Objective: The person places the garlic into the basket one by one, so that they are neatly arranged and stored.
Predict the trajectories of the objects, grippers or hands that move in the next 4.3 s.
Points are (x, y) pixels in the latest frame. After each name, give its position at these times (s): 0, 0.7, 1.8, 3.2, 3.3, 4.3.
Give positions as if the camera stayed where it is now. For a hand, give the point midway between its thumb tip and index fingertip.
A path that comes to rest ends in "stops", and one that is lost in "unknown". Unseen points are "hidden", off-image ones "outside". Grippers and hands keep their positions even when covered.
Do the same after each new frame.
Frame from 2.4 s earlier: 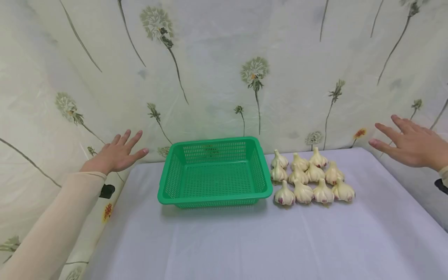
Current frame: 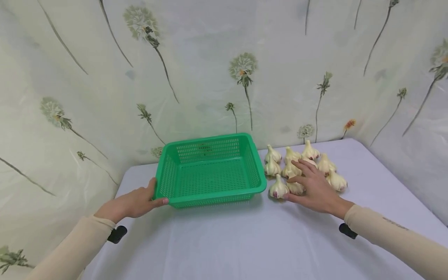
white garlic bulb: (279, 189) (275, 187) (272, 172) (214, 152) (211, 152) (192, 155)
right hand: (292, 188) (283, 186) (279, 171) (224, 151) (220, 152) (201, 156)

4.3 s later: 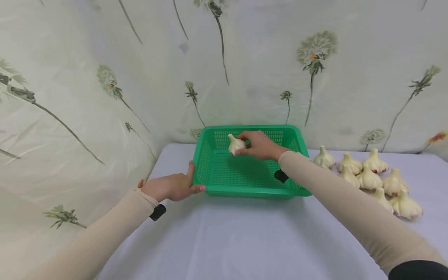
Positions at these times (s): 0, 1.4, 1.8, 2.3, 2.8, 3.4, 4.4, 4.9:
white garlic bulb: (236, 145) (224, 153) stops
right hand: (244, 148) (232, 151) (233, 149) (231, 150) (236, 148) (296, 134) (376, 174) (363, 194)

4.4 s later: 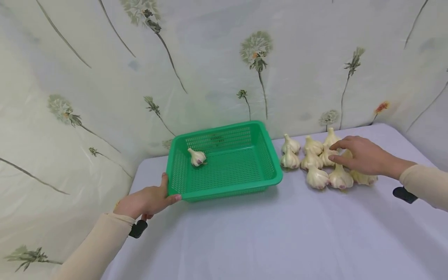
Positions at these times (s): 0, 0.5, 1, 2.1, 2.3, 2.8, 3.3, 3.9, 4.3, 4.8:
white garlic bulb: (317, 178) (316, 177) (315, 180) (314, 166) (313, 165) (308, 157) (288, 144) (252, 136) (233, 137) (216, 140)
right hand: (333, 155) (324, 175) (322, 179) (323, 169) (321, 168) (317, 158) (296, 145) (262, 137) (244, 137) (227, 140)

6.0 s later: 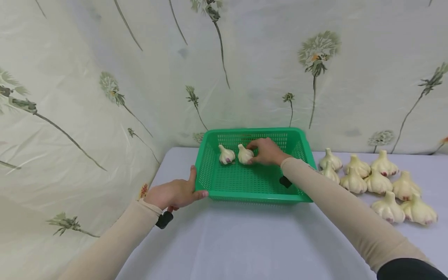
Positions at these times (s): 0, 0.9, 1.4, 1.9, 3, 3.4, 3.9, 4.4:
right hand: (254, 155) (253, 155) (255, 152) (272, 147) (378, 175) (404, 198) (397, 206) (388, 210)

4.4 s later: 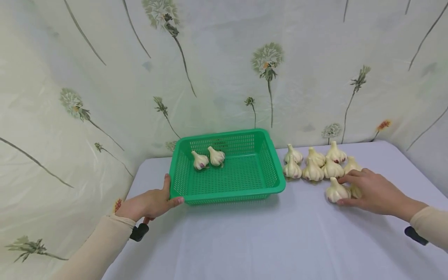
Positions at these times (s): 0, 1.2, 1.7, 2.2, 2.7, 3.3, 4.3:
white garlic bulb: (337, 192) (333, 190) (332, 181) (329, 168) (313, 155) (283, 141) (233, 141)
right hand: (341, 192) (337, 190) (337, 183) (336, 174) (319, 157) (288, 141) (239, 141)

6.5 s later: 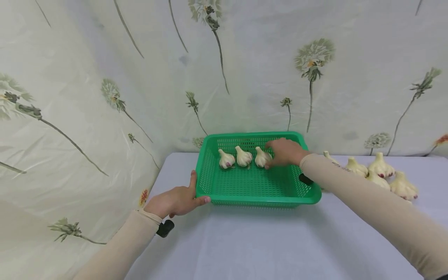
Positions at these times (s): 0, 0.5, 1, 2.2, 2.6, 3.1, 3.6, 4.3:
white garlic bulb: (412, 221) (412, 221) (412, 221) (410, 222) (409, 221) (399, 218) (365, 191) (300, 154)
right hand: (272, 156) (305, 148) (378, 167) (407, 211) (407, 216) (396, 214) (364, 190) (303, 156)

